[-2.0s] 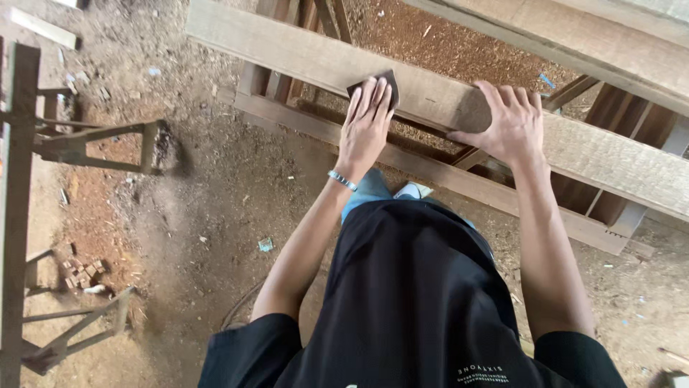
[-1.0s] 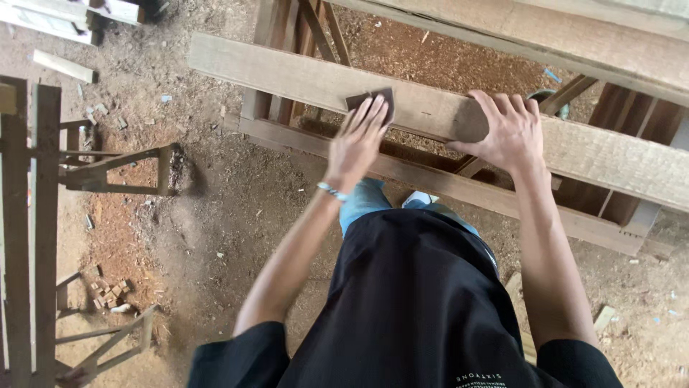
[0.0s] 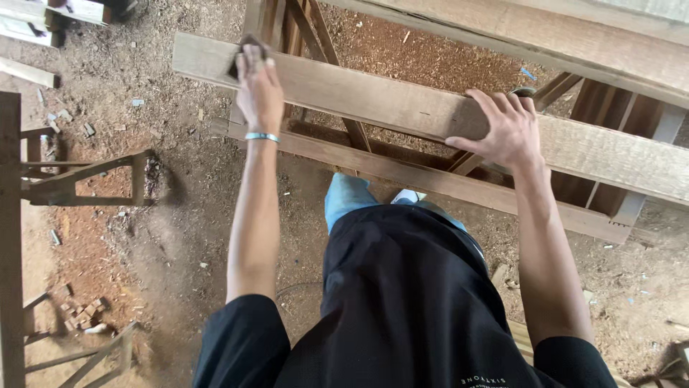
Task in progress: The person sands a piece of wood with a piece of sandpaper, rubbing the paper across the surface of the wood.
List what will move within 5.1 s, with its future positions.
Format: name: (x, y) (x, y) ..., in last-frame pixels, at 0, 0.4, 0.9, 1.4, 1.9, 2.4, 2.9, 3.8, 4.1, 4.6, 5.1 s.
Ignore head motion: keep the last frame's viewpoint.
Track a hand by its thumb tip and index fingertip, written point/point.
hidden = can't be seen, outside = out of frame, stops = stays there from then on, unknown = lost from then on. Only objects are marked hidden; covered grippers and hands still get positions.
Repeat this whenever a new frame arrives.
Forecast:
dark square of sandpaper: (249, 59) (284, 80) (309, 92) (320, 108) (334, 139) (351, 157) (383, 165) (388, 126) (399, 103) (391, 108) (372, 127)
left hand: (267, 56)/(249, 42) (297, 103)/(297, 82) (321, 115)/(325, 92) (315, 128)/(325, 113) (320, 120)/(336, 125) (344, 113)/(351, 77) (321, 136)/(333, 106) (332, 133)/(336, 76) stops
right hand: (448, 145)/(475, 88) (472, 95)/(479, 100) (467, 93)/(479, 118) (407, 96)/(399, 91) (359, 144)/(346, 133) (345, 148)/(357, 140) (378, 153)/(390, 141) (362, 135)/(381, 118) (373, 112)/(392, 94) (367, 119)/(385, 104) (353, 126)/(370, 110)

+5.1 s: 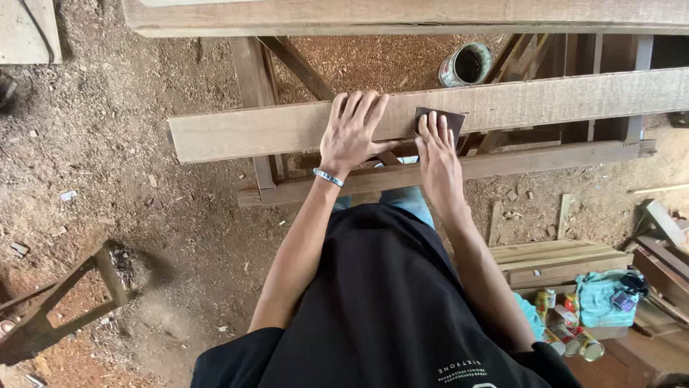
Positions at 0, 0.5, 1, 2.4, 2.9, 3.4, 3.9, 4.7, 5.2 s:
dark square of sandpaper: (439, 126) (440, 105) (441, 98) (439, 112) (426, 80) (450, 112) (455, 112) (434, 111) (446, 82)
left hand: (397, 147)/(384, 93) (396, 146)/(387, 94) (392, 137)/(380, 84) (398, 144)/(370, 85) (394, 135)/(371, 74) (387, 135)/(374, 75) (389, 135)/(371, 73) (389, 132)/(372, 76) (383, 134)/(372, 74)
right hand: (419, 132)/(425, 109) (417, 110)/(425, 88) (419, 114)/(426, 90) (411, 119)/(417, 93) (403, 108)/(413, 80) (422, 131)/(435, 103) (432, 117)/(446, 91) (410, 121)/(419, 95) (423, 101)/(437, 75)

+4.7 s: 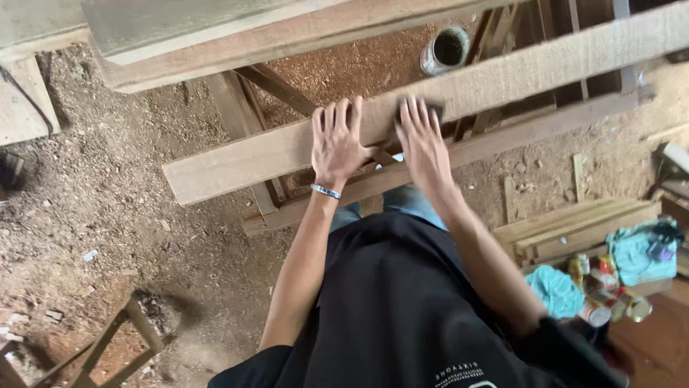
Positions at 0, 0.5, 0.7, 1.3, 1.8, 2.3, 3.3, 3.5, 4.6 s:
dark square of sandpaper: (420, 113) (427, 84) (437, 117) (463, 100) (455, 119) (429, 162) (414, 98) (368, 114) (415, 65)
left hand: (380, 142)/(353, 93) (375, 145)/(353, 91) (385, 143)/(353, 89) (384, 143)/(351, 91) (387, 142)/(355, 90) (429, 150)/(421, 140) (422, 116)/(431, 96) (383, 123)/(379, 102) (428, 87)/(419, 59)
right hand: (399, 127)/(403, 101) (408, 106)/(417, 78) (419, 129)/(429, 99) (439, 130)/(442, 103) (443, 139)/(447, 117) (454, 142)/(428, 147) (526, 33)/(515, 27) (494, 35)/(493, 45) (502, 31)/(497, 47)

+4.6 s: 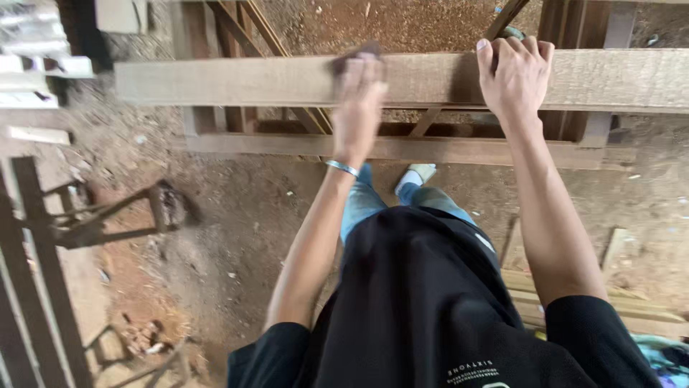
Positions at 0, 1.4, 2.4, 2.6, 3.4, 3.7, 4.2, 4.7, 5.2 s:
dark square of sandpaper: (357, 63) (354, 87) (351, 88) (367, 84) (352, 77) (346, 88) (353, 86) (361, 82) (347, 80)
left hand: (371, 89)/(364, 57) (362, 111)/(371, 84) (373, 103)/(370, 78) (393, 95)/(386, 71) (377, 92)/(370, 66) (368, 104)/(366, 79) (367, 103)/(368, 80) (382, 96)/(380, 74) (373, 92)/(364, 67)
right hand: (490, 46)/(494, 66) (495, 49)/(503, 67) (490, 48)/(502, 74) (490, 51)/(501, 75) (454, 120)/(477, 40) (454, 119)/(475, 45) (455, 120)/(479, 43) stops

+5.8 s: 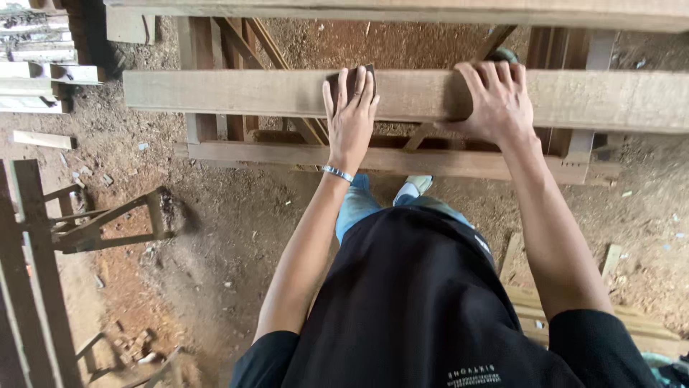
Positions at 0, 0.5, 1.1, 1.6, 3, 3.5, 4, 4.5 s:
dark square of sandpaper: (351, 85) (353, 85) (357, 97) (354, 90) (365, 110) (381, 104) (382, 88) (390, 117)
left hand: (379, 98)/(372, 73) (378, 96)/(373, 71) (377, 111)/(372, 87) (379, 98)/(371, 72) (389, 121)/(382, 95) (406, 119)/(394, 91) (402, 98)/(396, 74) (417, 122)/(404, 102)
right hand: (434, 132)/(463, 62) (432, 129)/(460, 60) (431, 130)/(459, 59) (432, 134)/(460, 64) (437, 137)/(466, 65) (454, 136)/(484, 64) (463, 133)/(490, 66) (467, 136)/(491, 71)

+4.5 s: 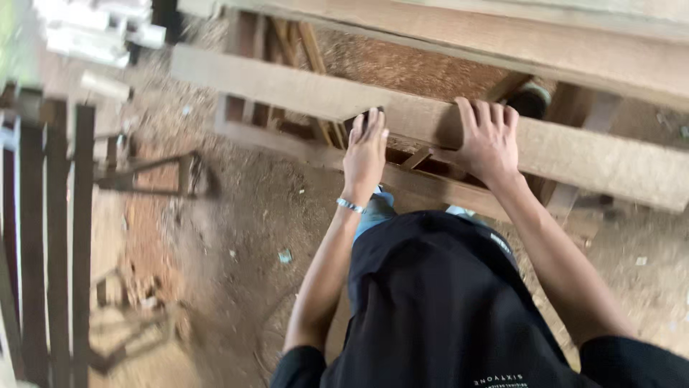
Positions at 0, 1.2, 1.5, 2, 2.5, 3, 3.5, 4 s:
dark square of sandpaper: (364, 122) (427, 186) (420, 186) (420, 139) (392, 133) (376, 140) (375, 133) (384, 120)
left hand: (386, 131)/(380, 111) (365, 157)/(372, 128) (356, 146)/(364, 122) (340, 134)/(343, 89) (331, 142)/(337, 86) (334, 145)/(330, 89) stops
right hand: (431, 154)/(461, 99) (431, 183)/(430, 176) (416, 186)/(426, 165) (406, 142)/(411, 116) (369, 129)/(392, 114) (356, 139)/(376, 124) (357, 133)/(377, 118) (364, 118)/(385, 100)

